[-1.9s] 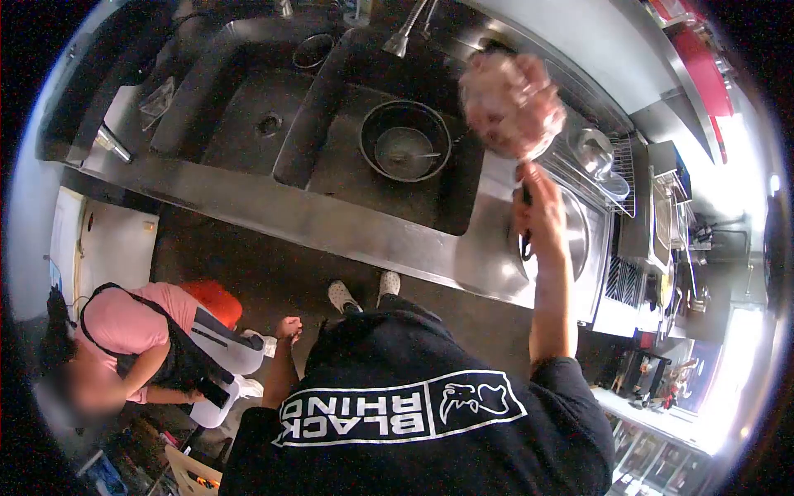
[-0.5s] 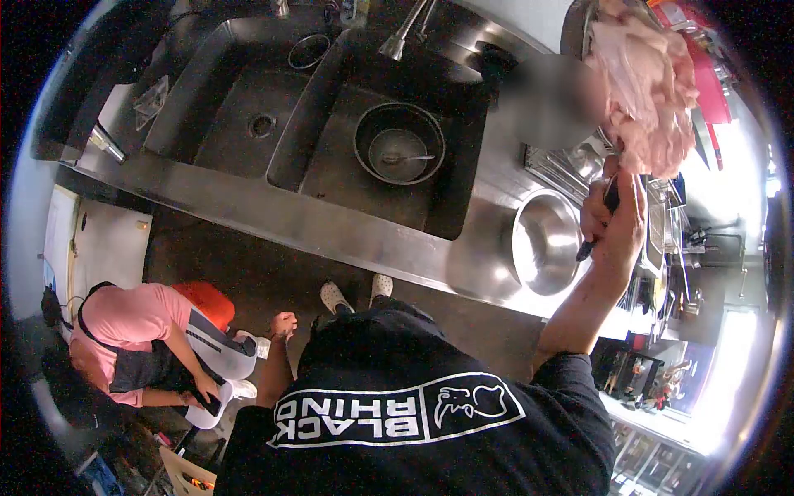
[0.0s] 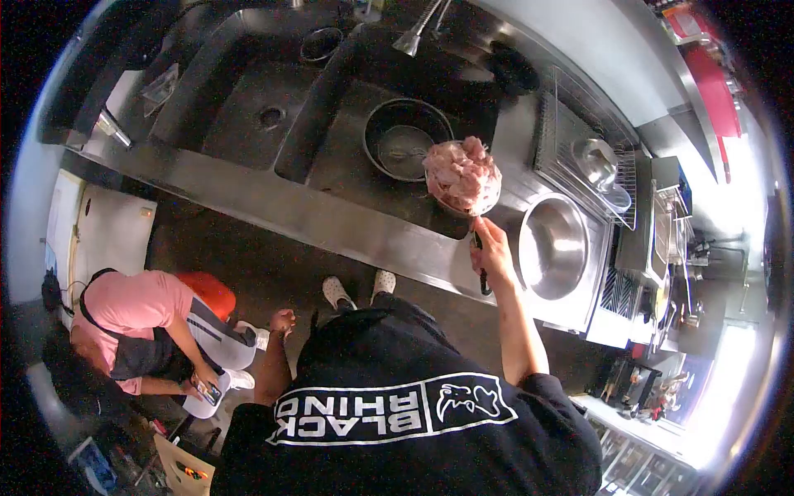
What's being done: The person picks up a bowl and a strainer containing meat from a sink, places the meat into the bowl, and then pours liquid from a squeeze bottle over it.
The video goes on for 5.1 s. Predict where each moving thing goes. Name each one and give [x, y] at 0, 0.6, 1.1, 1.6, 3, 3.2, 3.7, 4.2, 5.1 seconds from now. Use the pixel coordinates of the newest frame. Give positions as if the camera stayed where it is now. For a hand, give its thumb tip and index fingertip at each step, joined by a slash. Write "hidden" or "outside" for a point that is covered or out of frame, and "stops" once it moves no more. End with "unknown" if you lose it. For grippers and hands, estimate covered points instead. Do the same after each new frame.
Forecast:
mesh strainer with black handle: [464, 186] [632, 103] [460, 176] [596, 218] [414, 144] [410, 140] [405, 138] stops
pile of raw meat: [462, 175] [643, 96] [460, 168] [597, 210] [536, 255] [536, 255] [536, 255] [508, 279] [425, 340]
stainless steel mixing bowl: [553, 247] [553, 247] [553, 247] [553, 247] [553, 247] [553, 247] [553, 247] [540, 252] [431, 344]
left hand: [289, 312]/[293, 311] [299, 316]/[301, 315] [297, 315]/[292, 316] [301, 293]/[303, 294] [322, 336]/[320, 336] [322, 365]/[321, 367] [315, 356]/[315, 358] [313, 379]/[310, 374] [316, 407]/[316, 406]
right hand: [479, 217]/[472, 229] [636, 170]/[614, 177] [483, 219]/[476, 237] [597, 271]/[588, 267] [417, 183]/[417, 169] [413, 172]/[416, 159] [428, 181]/[423, 179] [513, 254]/[494, 240] [440, 367]/[431, 356]

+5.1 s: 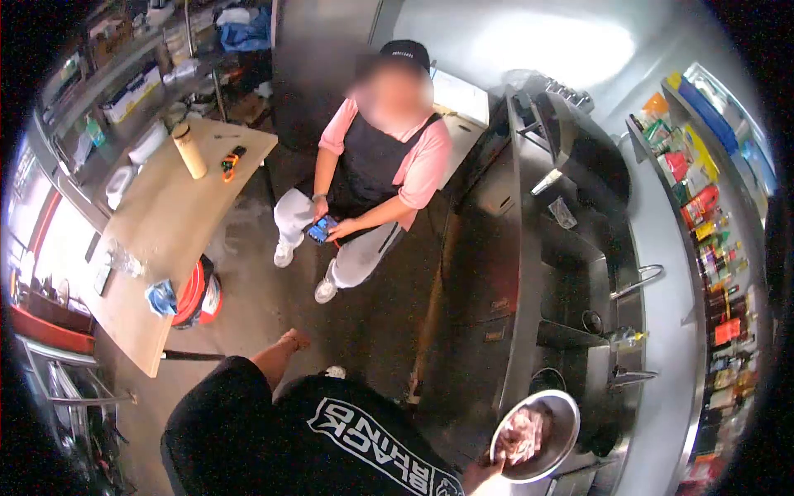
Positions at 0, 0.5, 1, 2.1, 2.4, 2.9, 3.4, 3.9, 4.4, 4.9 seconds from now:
pile of raw meat: [522, 435] [433, 394] [412, 426] [204, 473] [165, 488] [131, 471] [110, 490] hidden hidden hidden
stainless steel mixing bowl: [536, 435] [444, 392] [412, 420] [195, 476] [159, 489] [127, 472] hidden hidden hidden hidden
left hand: [305, 345]/[303, 345] [316, 385]/[311, 384] [300, 434]/[295, 433] [211, 495]/outside outside outside outside outside unknown
right hand: [508, 452]/[504, 445] [433, 429]/[437, 428] [423, 444]/[420, 444] outside/[227, 482] [186, 479]/[190, 456] [144, 454]/[144, 452] [108, 482]/[108, 481] unknown

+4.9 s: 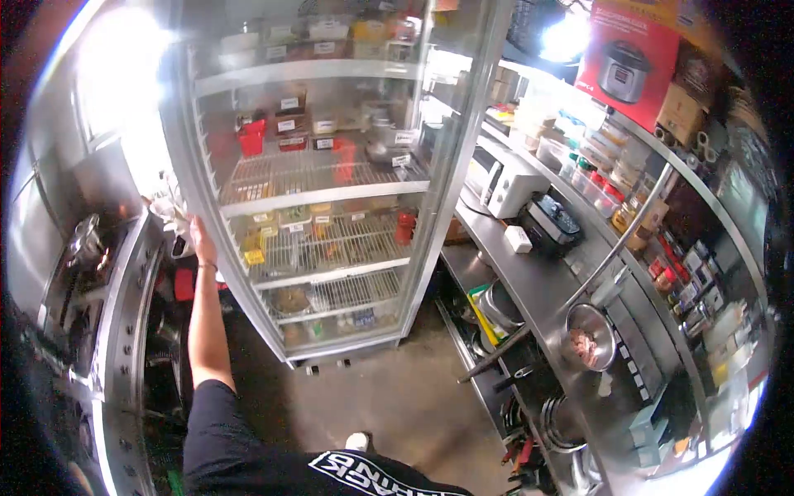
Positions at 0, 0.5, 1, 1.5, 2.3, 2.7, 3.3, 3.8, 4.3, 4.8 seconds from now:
glass refrigerator door: [325, 192] [331, 193] [342, 222] [601, 298] [600, 302] [600, 311] [527, 309] [345, 260] stops
squeeze bottle with red cap: hidden hidden hidden [373, 30] [410, 36] [402, 24] [229, 263] [362, 490] [496, 451] [604, 400]
left hand: [198, 226]/[193, 219] [199, 222]/[207, 221] [195, 300]/[210, 309] [361, 24]/[358, 22] [427, 26]/[415, 21] [418, 18]/[413, 10] [223, 244]/[237, 202] outside/[386, 457] [488, 449]/[503, 422] [431, 385]/[431, 377]
right hand: [459, 488]/[462, 485] [420, 488]/[423, 484] outside/[365, 484] [428, 468]/[455, 468] [415, 471]/[430, 472] [421, 463]/[437, 466] [373, 470]/[400, 462] outside/[386, 490] [490, 452]/[516, 438] [612, 394]/[620, 388]

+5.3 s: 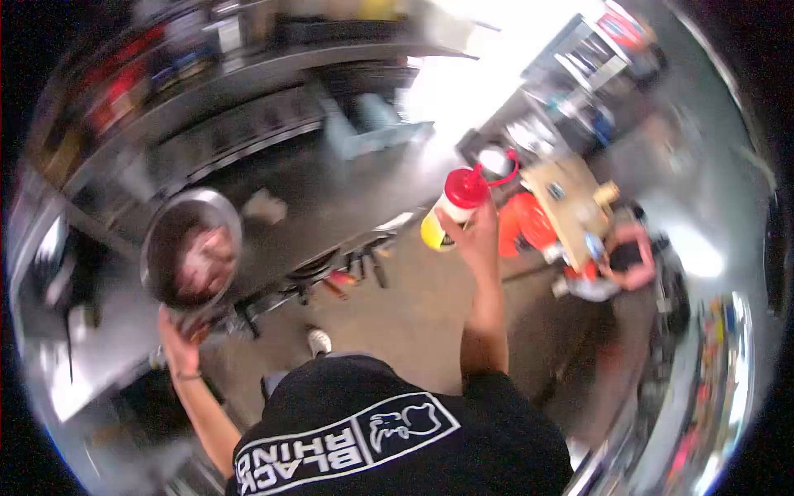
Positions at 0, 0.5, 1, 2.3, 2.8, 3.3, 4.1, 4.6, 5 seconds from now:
squeeze bottle with red cap: [452, 213] [620, 335] [270, 256] [197, 222] [208, 216] [200, 213] [201, 191] [218, 179] [229, 190]
left hand: [164, 313]/[177, 306] [181, 299]/[186, 301] [165, 291]/[163, 277] [152, 316]/[151, 305] [151, 305]/[153, 299] [151, 309]/[153, 303] [151, 310]/[152, 303] [150, 304]/[151, 298] [149, 301]/[151, 294]
right hand: [444, 218]/[465, 189] [628, 317]/[643, 325] [260, 276]/[262, 230] [188, 247]/[185, 220] [199, 237]/[193, 210] [192, 230]/[183, 206] [193, 199]/[185, 188] [213, 187]/[201, 172] [226, 198]/[212, 177]

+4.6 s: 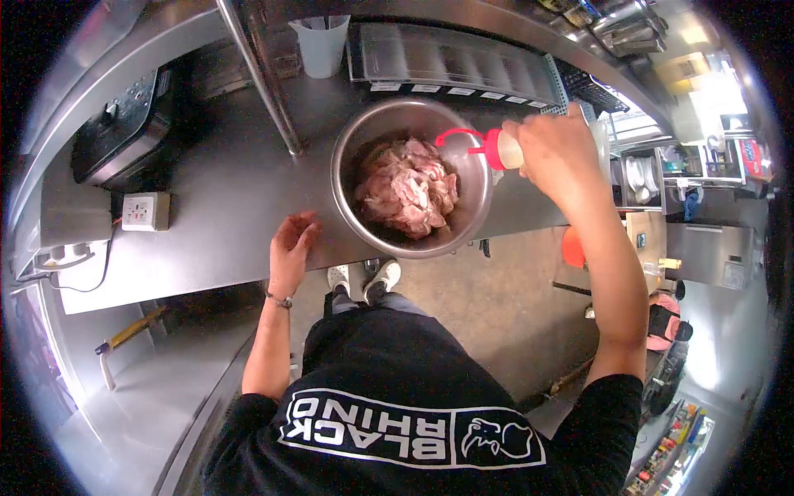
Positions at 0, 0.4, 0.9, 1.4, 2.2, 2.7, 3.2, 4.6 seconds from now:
squeeze bottle with red cap: [527, 149] [549, 178] [563, 178] [561, 191] [496, 168] [478, 263] outside outside
left hand: [313, 227]/[314, 217] [312, 223]/[314, 213] [314, 223]/[314, 212] [307, 226]/[309, 216] [284, 241]/[284, 231] [314, 316]/[302, 289] outside/[367, 473] outside
right hand: [533, 162]/[523, 134] [558, 194]/[549, 159] [566, 207]/[555, 169] [568, 215]/[555, 177] [496, 184]/[484, 151] [472, 274]/[488, 219] outside outside

